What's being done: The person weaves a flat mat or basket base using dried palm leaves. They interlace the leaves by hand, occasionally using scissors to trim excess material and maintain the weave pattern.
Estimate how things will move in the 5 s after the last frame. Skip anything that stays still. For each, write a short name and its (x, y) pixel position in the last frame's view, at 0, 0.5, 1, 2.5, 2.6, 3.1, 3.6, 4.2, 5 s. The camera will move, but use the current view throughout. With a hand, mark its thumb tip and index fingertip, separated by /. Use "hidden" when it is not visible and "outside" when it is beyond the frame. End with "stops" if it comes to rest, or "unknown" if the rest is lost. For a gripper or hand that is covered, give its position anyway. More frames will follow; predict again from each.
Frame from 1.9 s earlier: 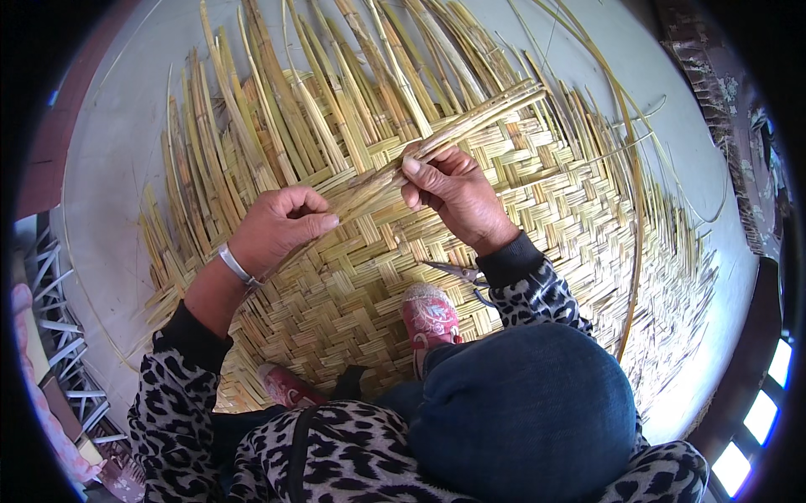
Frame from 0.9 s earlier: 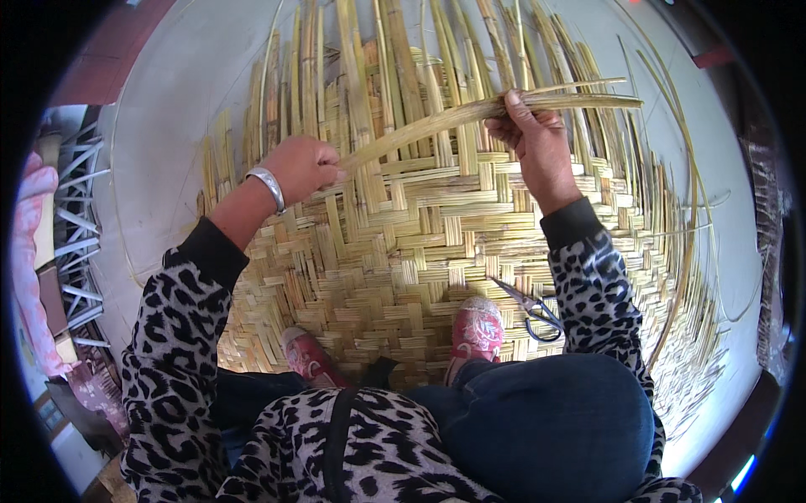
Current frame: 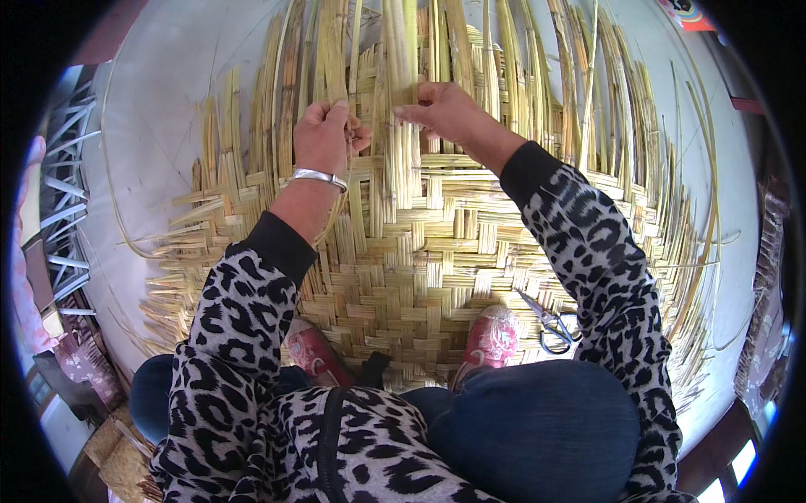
flat bundle of dried palm strips: (349, 132) (394, 140) (412, 82) (500, 99) (508, 113) (514, 143) (504, 150) (550, 157) (515, 109)
left hand: (344, 101)/(348, 109) (402, 116)/(409, 121) (399, 122)/(408, 128) (381, 114)/(378, 124) (380, 119)/(365, 130) (371, 136)/(347, 132) (372, 146)/(347, 144) (541, 167)/(530, 149) (525, 131)/(502, 144)
right hand: (396, 114)/(404, 113) (411, 118)/(420, 120) (485, 93)/(496, 92) (549, 97)/(540, 82) (556, 118)/(552, 103) (562, 151)/(562, 137) (573, 160)/(568, 146) (583, 170)/(580, 156) (562, 108)/(575, 111)

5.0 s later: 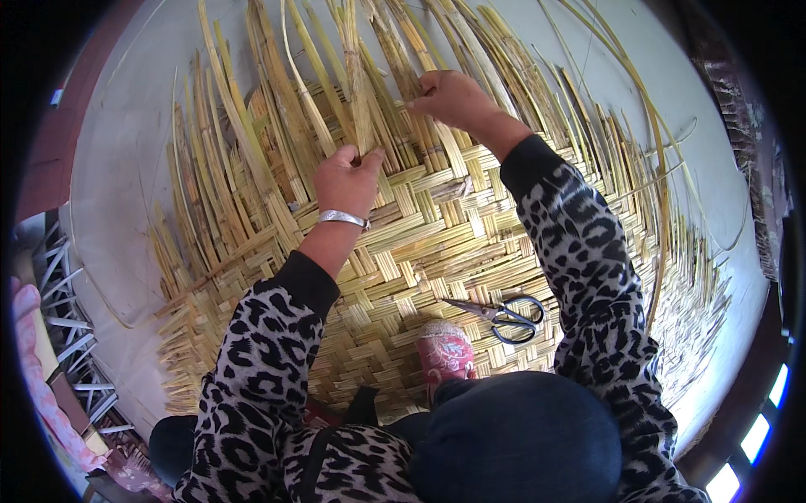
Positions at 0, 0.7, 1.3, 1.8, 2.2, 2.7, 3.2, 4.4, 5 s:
flat bundle of dried palm strips: (360, 136) (357, 138) (392, 134) (435, 150) (456, 143) (482, 121) (458, 103) (454, 104) (482, 108)
left hand: (379, 150)/(364, 173) (379, 147)/(367, 171) (398, 156)/(375, 168) (399, 159)/(388, 155) (434, 154)/(429, 137) (479, 134)/(458, 135) (464, 123)/(444, 136) (462, 121)/(444, 138) (479, 128)/(458, 125)
right hand: (409, 105)/(427, 100) (392, 125)/(403, 114) (408, 93)/(402, 84) (475, 135)/(473, 130) (514, 133)/(508, 120) (532, 89)/(515, 95) (496, 92)/(499, 82) (463, 76)/(468, 73) (465, 82)/(472, 71)

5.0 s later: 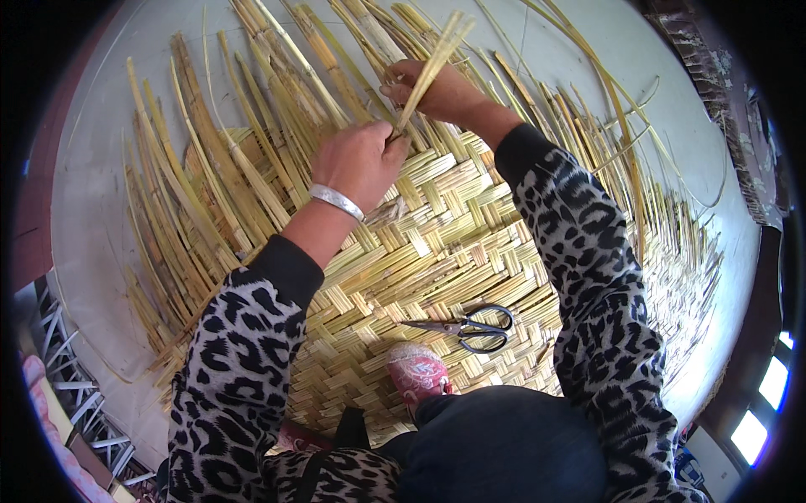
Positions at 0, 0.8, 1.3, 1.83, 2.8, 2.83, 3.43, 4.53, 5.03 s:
flat bundle of dried palm strips: (403, 119) (376, 90) (394, 90) (392, 99) (387, 110) (390, 116) (446, 124) (480, 114) (444, 96)
left hand: (403, 142)/(381, 144) (403, 101)/(397, 115) (423, 101)/(419, 99) (415, 108)/(408, 112) (389, 90)/(397, 97) (394, 91)/(403, 98) (408, 103)/(403, 107) (474, 122)/(456, 121) (450, 106)/(436, 106)
right hand: (383, 94)/(392, 79) (402, 82)/(417, 73) (417, 75)/(432, 71) (414, 79)/(430, 75) (411, 40)/(377, 69) (412, 40)/(379, 69) (468, 110)/(462, 103) (535, 75)/(512, 71) (460, 46)/(439, 58)

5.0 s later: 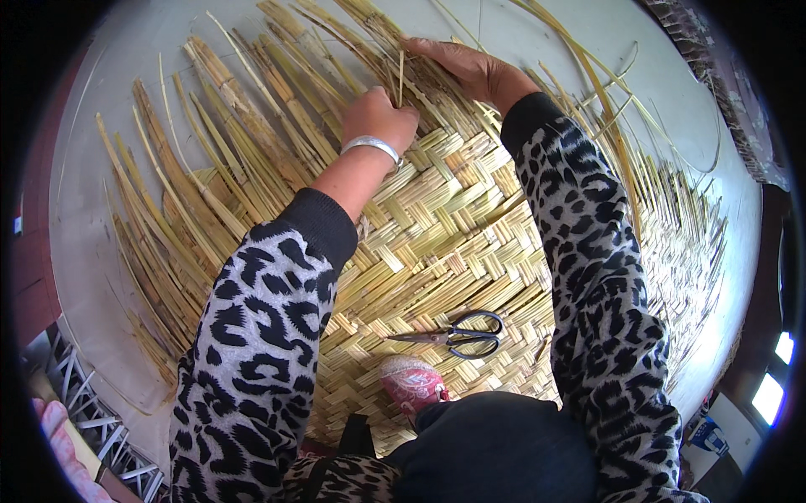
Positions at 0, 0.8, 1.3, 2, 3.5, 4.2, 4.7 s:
flat bundle of dried palm strips: (399, 101) (388, 139) (293, 259) (293, 259) (195, 347) (182, 353) (168, 388)
black-handled scissors: (448, 337) (448, 337) (448, 337) (448, 337) (185, 363) (190, 404) (187, 416)
left hand: (406, 111)/(393, 113) (371, 103)/(369, 99) (161, 317)/(162, 308) (180, 370)/(187, 364) (189, 343)/(197, 342) (173, 354)/(184, 353) (154, 403)/(160, 399)
right hand: (404, 46)/(389, 61) (403, 93)/(407, 83) (425, 117)/(446, 77) (505, 318)/(494, 291) (213, 361)/(204, 335) (204, 411)/(203, 393) (181, 422)/(196, 417)

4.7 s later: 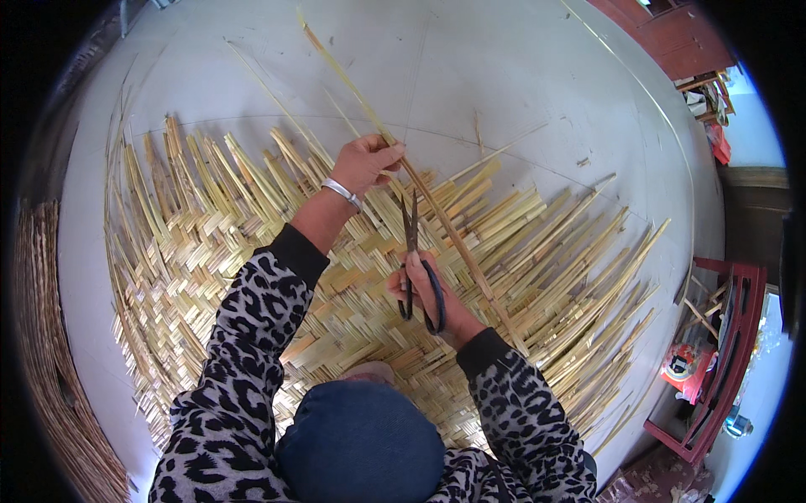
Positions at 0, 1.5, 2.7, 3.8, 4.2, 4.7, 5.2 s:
flat bundle of dried palm strips: (422, 189) (463, 252) (497, 297) (478, 269) (471, 269) (486, 275) (485, 266)
black-handled scissors: (414, 262) (432, 320) (461, 395) stops
thin yellow palm strip piece: (340, 73) hidden hidden (388, 346) stops
left hand: (403, 145)/(399, 153) (414, 275)/(406, 283) (513, 305)/(506, 299) (465, 221)/(482, 246) (438, 209)/(462, 231) (454, 222)/(486, 245) (433, 199)/(466, 221)
right hand: (414, 254)/(399, 263) (428, 332)/(441, 324) (516, 342)/(523, 343) (486, 314)/(502, 297) (488, 318)/(508, 311) (505, 323)/(507, 309) (576, 318)/(558, 303)

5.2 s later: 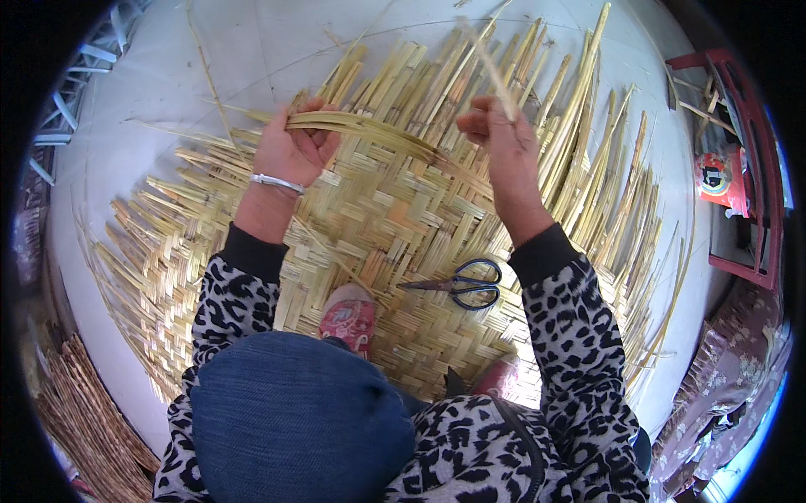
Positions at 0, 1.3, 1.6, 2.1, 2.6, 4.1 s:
flat bundle of dried palm strips: (390, 135) (522, 155) (526, 161) (530, 162) (535, 158) (399, 149)
narrow tan palm strip piece: (491, 73) (411, 294) stops
left hand: (283, 106)/(320, 102) (487, 143)/(472, 128) (495, 163)/(474, 149) (487, 172)/(474, 156) (500, 173)/(484, 162) (386, 151)/(392, 147)
right hand: (486, 108)/(462, 110) (509, 195)/(516, 203) (512, 199)/(519, 208) (515, 200)/(522, 210) (509, 190)/(511, 199) (432, 174)/(438, 166)

